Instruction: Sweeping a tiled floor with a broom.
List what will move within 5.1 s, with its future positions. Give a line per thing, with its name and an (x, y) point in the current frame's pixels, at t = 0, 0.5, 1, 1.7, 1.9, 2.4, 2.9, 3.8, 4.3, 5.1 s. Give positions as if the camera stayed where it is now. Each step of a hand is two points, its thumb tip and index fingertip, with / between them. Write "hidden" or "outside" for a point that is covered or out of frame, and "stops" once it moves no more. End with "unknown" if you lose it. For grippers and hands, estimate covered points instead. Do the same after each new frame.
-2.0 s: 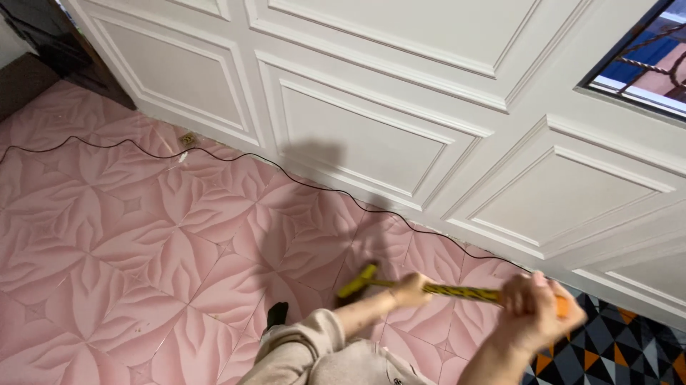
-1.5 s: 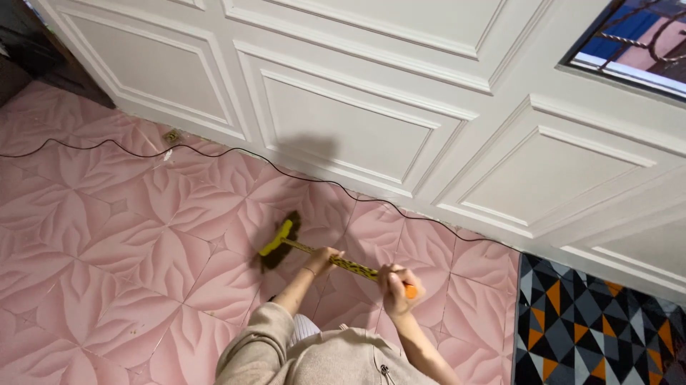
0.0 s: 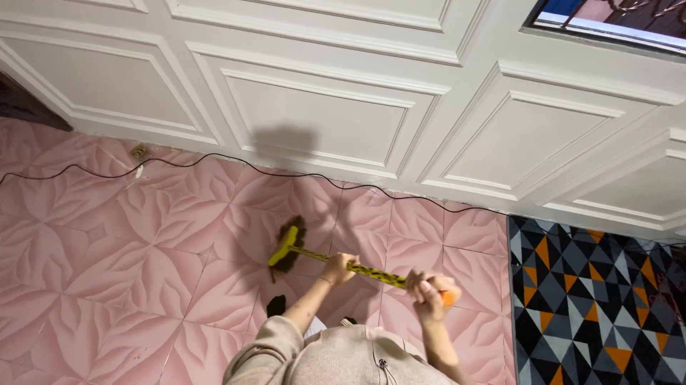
yellow broom with patterned handle: (360, 269) (335, 262) (448, 292) (373, 262) (341, 260) (375, 264) (451, 293) (330, 254) (452, 269) (327, 263)
left hand: (360, 259)/(355, 269) (333, 259)/(332, 259) (445, 293)/(439, 290) (374, 257)/(367, 262) (342, 252)/(339, 255) (373, 266)/(368, 264) (449, 298)/(459, 294) (330, 244)/(324, 249) (457, 261)/(446, 268) (328, 246)/(324, 255)
right hand: (426, 284)/(430, 299) (409, 279)/(405, 291) (556, 303)/(543, 342) (452, 276)/(456, 294) (407, 276)/(407, 293) (488, 281)/(480, 302) (569, 316)/(552, 338) (392, 274)/(391, 288) (610, 283)/(573, 326) (372, 285)/(371, 303)

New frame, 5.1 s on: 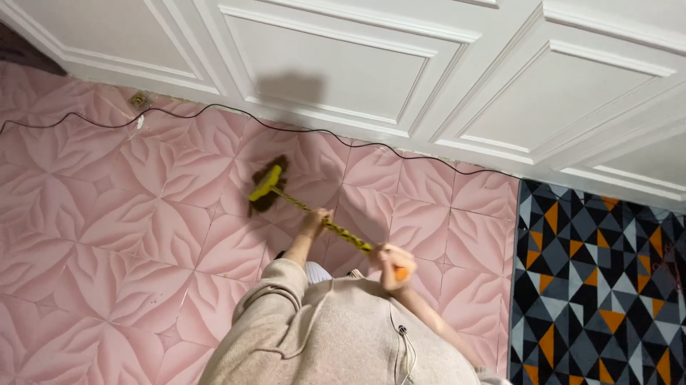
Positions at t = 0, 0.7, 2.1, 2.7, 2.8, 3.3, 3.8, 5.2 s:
yellow broom with patterned handle: (334, 228) (477, 285) (371, 228) (489, 286) (491, 282) (418, 202) (379, 205) (208, 211)
left hand: (333, 211)/(328, 220) (470, 286)/(469, 282) (369, 230)/(363, 229) (481, 285)/(482, 277) (482, 281)/(483, 274) (412, 203)/(413, 195) (376, 203)/(380, 200) (248, 216)/(243, 219)
right hand: (384, 251)/(382, 267) outside (485, 254)/(476, 271) outside/(564, 382) (587, 371)/(542, 370) (513, 230)/(501, 243) (491, 223)/(477, 245) (183, 233)/(210, 250)

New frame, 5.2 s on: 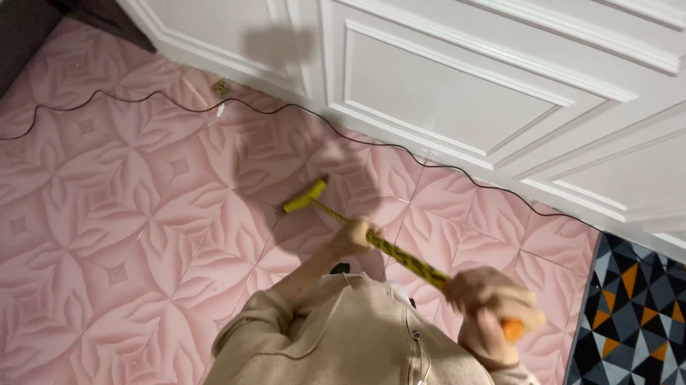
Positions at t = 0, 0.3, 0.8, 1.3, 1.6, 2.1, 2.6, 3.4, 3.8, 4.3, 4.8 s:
yellow broom with patterned handle: (382, 244) (364, 274) (317, 219) (416, 252) (431, 266) (339, 212) (373, 222) (311, 185) (301, 152) (268, 144) (244, 129)
left hand: (381, 241)/(373, 242) (373, 276)/(366, 275) (326, 206)/(320, 213) (421, 251)/(411, 251) (422, 274)/(422, 273) (342, 207)/(341, 208) (374, 224)/(369, 222) (323, 185)/(317, 185) (318, 163)/(310, 167) (291, 152)/(284, 160) (259, 135)/(257, 135)
right hand: (483, 309)/(481, 322) (423, 315)/(430, 320) (337, 260)/(342, 271) (543, 294)/(525, 319) (511, 287)/(506, 307) (375, 241)/(378, 258) (455, 250)/(456, 274) (328, 217)/(338, 228) (314, 139)/(329, 162) (251, 114)/(265, 136) (254, 152)/(263, 164)

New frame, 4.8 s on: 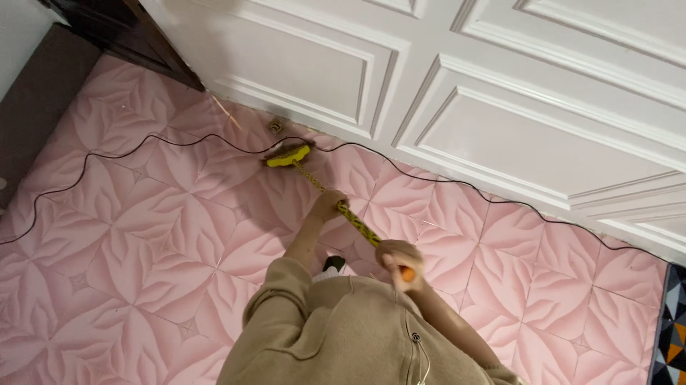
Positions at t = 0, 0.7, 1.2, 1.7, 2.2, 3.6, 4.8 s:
yellow broom with patterned handle: (347, 213) (273, 200) (286, 199) (398, 242) (366, 213) (334, 207) (421, 248)
left hand: (347, 205)/(345, 205) (285, 212)/(276, 214) (303, 191)/(296, 191) (406, 237)/(398, 241) (370, 205)/(366, 208) (340, 195)/(336, 197) (416, 228)/(408, 234)
right hand: (389, 259)/(400, 271) (278, 161)/(280, 148) (280, 250)/(280, 246) (485, 280)/(488, 287) (400, 238)/(408, 257) (381, 254)/(385, 265) (513, 292)/(505, 299)

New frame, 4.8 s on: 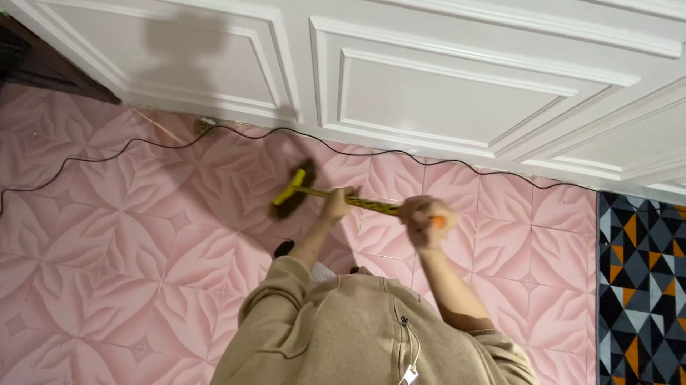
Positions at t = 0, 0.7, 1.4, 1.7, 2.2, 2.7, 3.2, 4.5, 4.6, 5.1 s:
yellow broom with patterned handle: (358, 202) (509, 268) (402, 272) (460, 278) (573, 343) (533, 291) (545, 279) (574, 304) (569, 300) outside
left hand: (361, 190)/(355, 198) (494, 261)/(483, 258) (387, 255)/(388, 252) (443, 265)/(446, 265) (542, 331)/(532, 327) (508, 266)/(497, 270) (505, 258)/(502, 254) (522, 269)/(512, 276) (522, 268)/(512, 275) outside
right hand: (423, 214)/(422, 224) outside/(644, 337) (490, 335)/(476, 337) (587, 343)/(579, 346) outside (654, 365)/(662, 373) outside/(682, 345) outside outside outside

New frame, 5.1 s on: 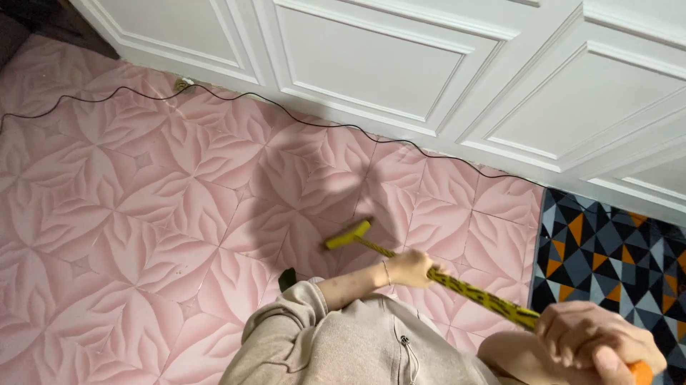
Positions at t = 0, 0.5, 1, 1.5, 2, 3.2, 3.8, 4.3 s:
yellow broom with patterned handle: (444, 279) (390, 255) (361, 248) (362, 240) (458, 275) (374, 215) (466, 263) (342, 230)
left hand: (434, 278)/(438, 279) (391, 246)/(385, 249) (364, 233)/(354, 236) (361, 228)/(355, 233) (449, 281)/(463, 275) (374, 209)/(369, 208) (468, 261)/(464, 261) (343, 219)/(337, 226)
right hand: (608, 338)/(599, 359) (444, 286)/(448, 299) (397, 297)/(404, 298) (428, 292)/(430, 299) (536, 306)/(533, 324) (466, 246)/(462, 261) (614, 309)/(586, 324) (397, 247)/(396, 260)

